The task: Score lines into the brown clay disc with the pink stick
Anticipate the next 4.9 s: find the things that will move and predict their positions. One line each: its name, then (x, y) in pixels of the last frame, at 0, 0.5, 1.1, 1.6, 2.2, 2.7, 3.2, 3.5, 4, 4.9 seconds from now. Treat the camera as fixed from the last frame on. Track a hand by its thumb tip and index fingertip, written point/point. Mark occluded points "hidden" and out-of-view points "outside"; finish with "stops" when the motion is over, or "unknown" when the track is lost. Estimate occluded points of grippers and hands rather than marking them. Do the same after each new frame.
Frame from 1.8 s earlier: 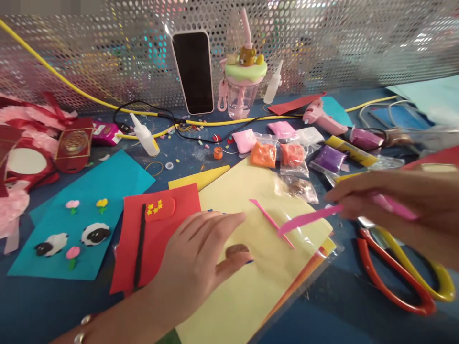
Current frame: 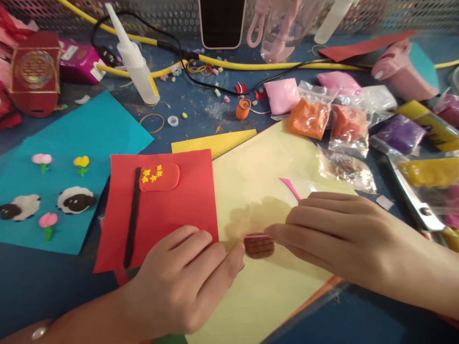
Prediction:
pink plastic sculpting stick: (261, 235) (261, 236) (264, 236) (268, 235) (275, 237) (274, 236) (276, 236) (289, 234) (276, 222) (274, 233)
thin brown clay sliver: hidden hidden hidden hidden hidden hidden hidden (264, 231) (264, 219) (264, 219)
left hand: (233, 254)/(240, 247) (231, 254)/(243, 241) (232, 253)/(243, 241) (231, 251)/(243, 239) (229, 249)/(245, 235) (230, 249)/(245, 236) (228, 249)/(252, 231) (228, 249)/(248, 229) stops
right hand: (289, 241)/(277, 240) (294, 239)/(281, 242) (297, 240)/(282, 240) (304, 238)/(287, 244) (318, 245)/(293, 240) (313, 243)/(291, 240) (313, 244)/(290, 241) (340, 243)/(307, 241) (314, 232)/(291, 230) (306, 237)/(291, 237)

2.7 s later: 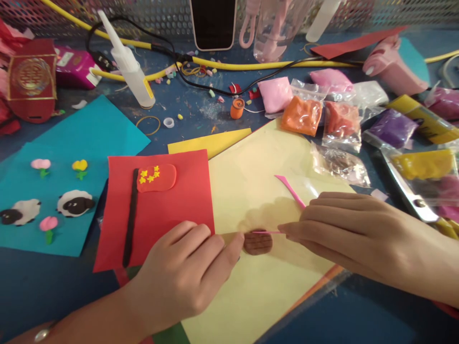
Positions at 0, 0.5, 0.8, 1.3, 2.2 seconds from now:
pink plastic sculpting stick: (270, 232) (272, 233) (284, 229) (271, 218) (270, 229)
thin brown clay sliver: hidden hidden (259, 228) (260, 216) (260, 216)
left hand: (228, 247)/(242, 234) (226, 246)/(249, 228) (226, 246)/(245, 226) stops
right hand: (307, 238)/(286, 235) (308, 238)/(286, 237) (332, 236)/(302, 236) (308, 226)/(286, 225) (300, 232)/(287, 233)

